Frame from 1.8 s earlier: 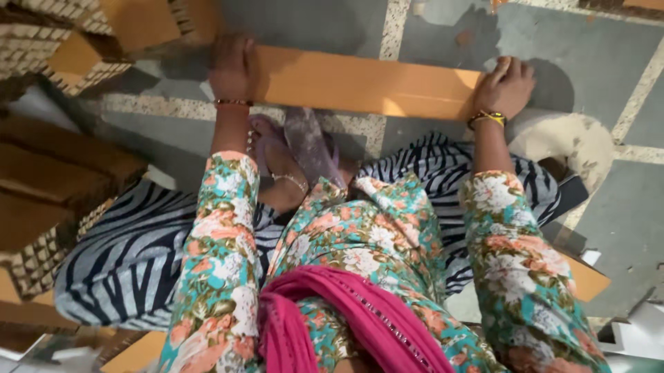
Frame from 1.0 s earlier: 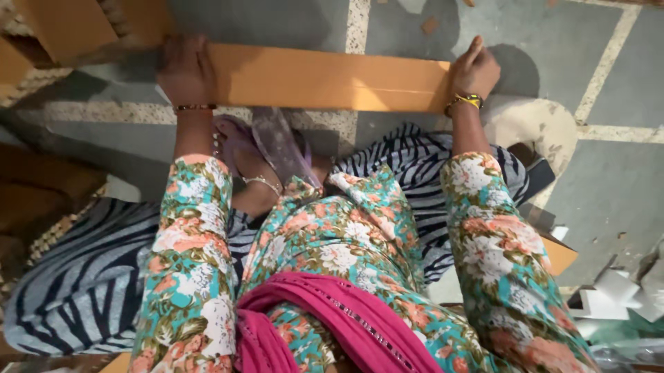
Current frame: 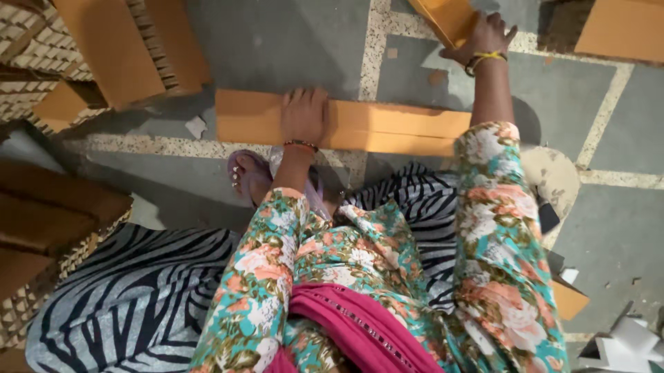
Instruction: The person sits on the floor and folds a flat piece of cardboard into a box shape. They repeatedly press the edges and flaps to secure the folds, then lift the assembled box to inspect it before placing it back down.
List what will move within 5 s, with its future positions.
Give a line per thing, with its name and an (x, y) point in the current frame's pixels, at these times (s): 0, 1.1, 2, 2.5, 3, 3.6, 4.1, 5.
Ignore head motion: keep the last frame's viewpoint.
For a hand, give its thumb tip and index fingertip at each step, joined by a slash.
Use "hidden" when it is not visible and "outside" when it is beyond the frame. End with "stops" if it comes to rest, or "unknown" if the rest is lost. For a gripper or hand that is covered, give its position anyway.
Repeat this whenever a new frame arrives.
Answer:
long orange honeycomb cardboard box piece: (348, 124) (363, 139) (351, 114) (350, 118) (344, 119) (345, 113) stops
notched orange cardboard strip: (444, 15) (222, 148) (461, 75) stops
left hand: (325, 103)/(322, 98) (341, 203)/(313, 143) (234, 126)/(231, 116) (225, 82)/(216, 77) (219, 86)/(213, 86) (262, 91)/(235, 76) (334, 99)/(332, 81) (257, 68)/(249, 70)
right hand: (440, 56)/(484, 11) (342, 216)/(343, 148) (492, 94)/(472, 111) (488, 93)/(476, 103) (483, 98)/(478, 108) (407, 94)/(412, 92) (337, 91)/(341, 88) (439, 89)/(443, 93)

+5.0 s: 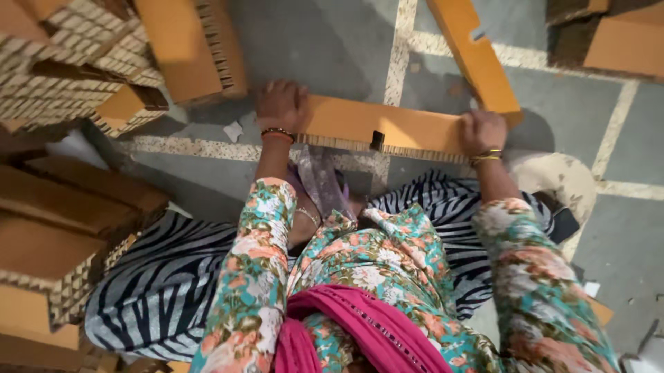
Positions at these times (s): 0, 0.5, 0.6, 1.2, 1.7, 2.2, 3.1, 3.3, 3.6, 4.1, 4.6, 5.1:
long orange honeycomb cardboard box piece: (380, 126) (375, 123) (375, 127) (381, 126) (381, 127) (372, 130) (373, 131) (371, 129) (368, 133) (371, 132) (370, 131) (373, 140)
left hand: (303, 87)/(294, 90) (300, 89)/(293, 92) (298, 92)/(291, 95) (385, 106)/(381, 105) (385, 105)/(377, 107) (315, 98)/(309, 96) (300, 92)/(292, 92) (328, 99)/(317, 95) (378, 119)/(371, 112) (381, 116)/(372, 110) (312, 103)/(302, 101) (287, 99)/(277, 108)
right hand: (466, 113)/(469, 117) (470, 112)/(472, 115) (469, 114)/(471, 117) (389, 107)/(392, 108) (389, 109)/(393, 108) (443, 125)/(443, 117) (455, 124)/(461, 124) (425, 125)/(435, 117) (382, 123)/(388, 113) (383, 122)/(391, 112) (429, 127)/(433, 118) (475, 129)/(477, 131)

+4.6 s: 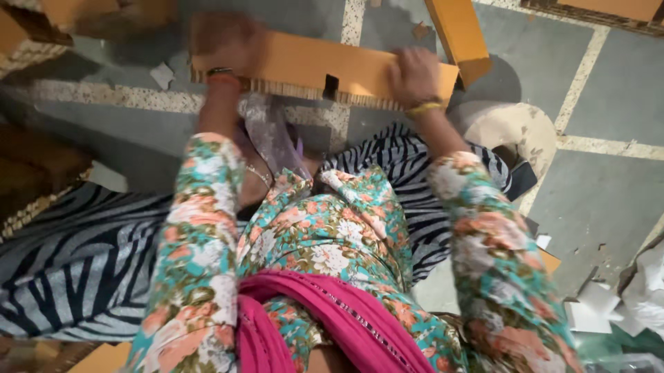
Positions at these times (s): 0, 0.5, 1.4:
left hand: (257, 32)/(247, 30) (227, 26)/(216, 39) (329, 49)/(323, 47)
right hand: (392, 65)/(396, 54) (440, 68)/(442, 71) (346, 60)/(351, 52)

